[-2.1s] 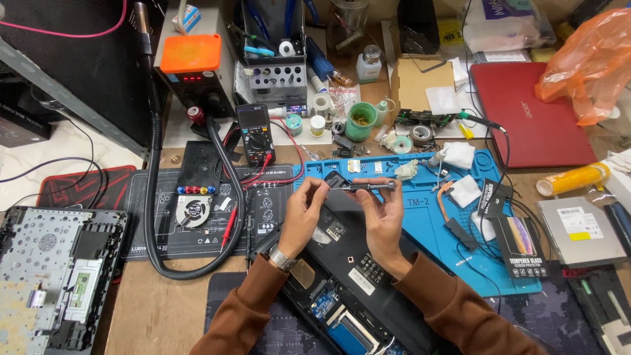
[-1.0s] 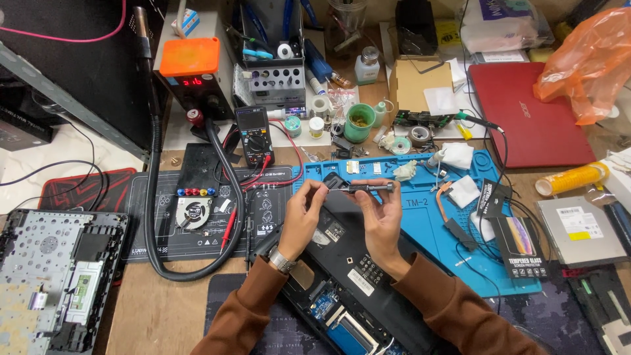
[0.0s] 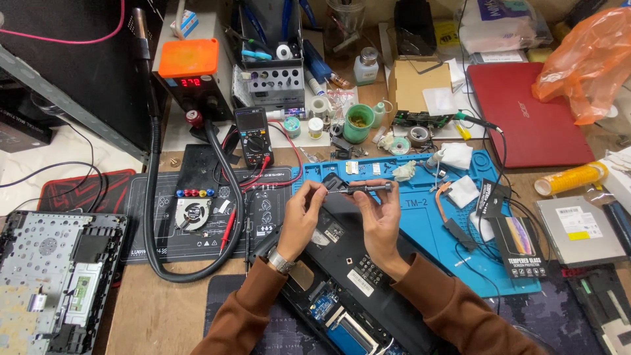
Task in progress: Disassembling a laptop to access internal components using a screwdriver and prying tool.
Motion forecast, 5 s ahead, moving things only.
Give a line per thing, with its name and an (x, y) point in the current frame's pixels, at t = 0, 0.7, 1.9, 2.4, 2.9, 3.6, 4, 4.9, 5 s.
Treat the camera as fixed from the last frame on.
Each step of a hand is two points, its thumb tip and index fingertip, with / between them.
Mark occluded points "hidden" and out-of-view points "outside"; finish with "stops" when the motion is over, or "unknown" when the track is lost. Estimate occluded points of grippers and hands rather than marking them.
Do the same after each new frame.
precision screwdriver: (367, 187) (376, 181) (390, 188) (333, 161) (330, 157) (334, 158) stops
left hand: (322, 188)/(328, 196) (318, 188)/(326, 183) (332, 197)/(325, 180) (337, 193)/(328, 177) stops
right hand: (360, 191)/(369, 183) (374, 185)/(381, 174) (381, 194)/(410, 175) (337, 162)/(339, 136) (328, 158)/(331, 142) (332, 158)/(340, 149) (332, 158)/(335, 150) (335, 156)/(335, 147) (333, 158)/(340, 152)

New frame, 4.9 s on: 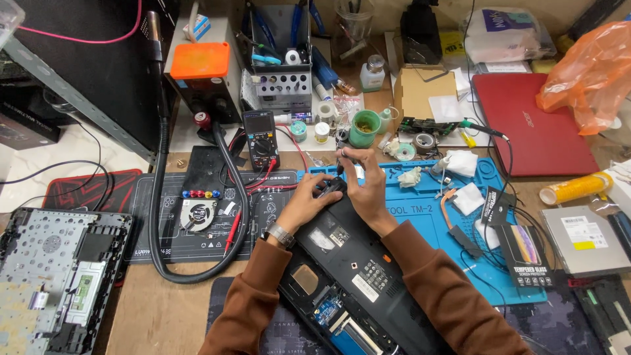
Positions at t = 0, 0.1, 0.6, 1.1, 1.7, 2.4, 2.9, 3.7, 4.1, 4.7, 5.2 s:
precision screwdriver: (340, 164) (340, 165) (339, 169) (339, 165) (340, 157) (344, 152) (349, 153) (344, 154) (344, 153) (342, 154) (348, 151)
left hand: (343, 197)/(334, 179) (342, 196)/(335, 180) (341, 197)/(334, 181) (341, 197)/(332, 180) (317, 176)/(319, 174) (314, 166)/(313, 164) (316, 172)/(315, 167) (317, 169)/(317, 165) (321, 171)/(321, 164) (322, 172)/(322, 156) (322, 167)/(324, 157)
right hand: (343, 159)/(344, 149) (341, 160)/(349, 155) (338, 165)/(341, 159) (333, 170)/(343, 149) (336, 165)/(343, 137) (336, 164)/(348, 136) (338, 160)/(345, 146) (337, 159)/(344, 150) (343, 155)/(348, 146) (341, 157)/(345, 145) (346, 154)/(349, 143)

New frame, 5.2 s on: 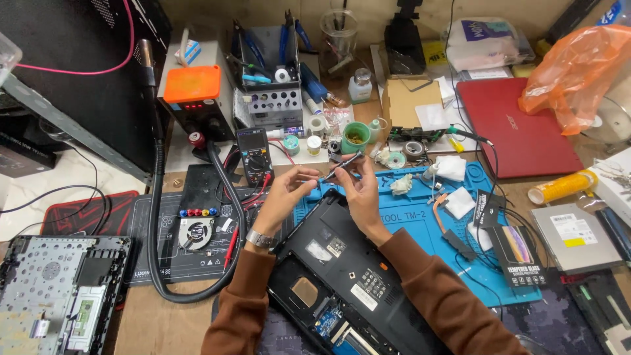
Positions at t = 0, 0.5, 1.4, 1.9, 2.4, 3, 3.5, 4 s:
black upside-down laptop: (357, 293) (357, 293) (361, 297) (349, 293) (340, 286) (340, 286) (343, 289) (347, 291)
precision screwdriver: (342, 165) (339, 168) (381, 192) (385, 211) (365, 203) (373, 204) (401, 207) (450, 220)
left hand: (318, 181)/(319, 171) (312, 184)/(319, 176) (342, 205)/(321, 209) (321, 204)/(309, 209) (300, 205)/(287, 212) (297, 216)/(279, 209) (340, 222)/(330, 205) (403, 240)/(404, 223)
right hand: (340, 168)/(342, 157) (335, 171)/(339, 160) (379, 192)/(379, 183) (385, 211)/(381, 200) (364, 201)/(361, 191) (373, 205)/(372, 192) (400, 214)/(413, 184) (442, 231)/(471, 206)

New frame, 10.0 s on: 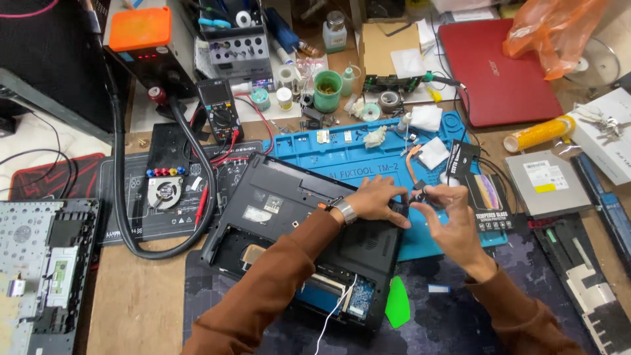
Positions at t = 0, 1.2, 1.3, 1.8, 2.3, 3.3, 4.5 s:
precision screwdriver: (415, 197) (424, 182) (417, 182) (365, 169) (350, 166) stops
left hand: (410, 228)/(403, 205) (393, 222)/(388, 192) (384, 217)/(378, 191) (319, 188)/(318, 169) (294, 173)/(290, 163) (292, 172)/(289, 163) (288, 145)/(290, 142)
right hand: (420, 204)/(434, 188) (411, 194)/(413, 179) (404, 192)/(406, 177) (367, 171)/(368, 164) (347, 169)/(349, 160) stops

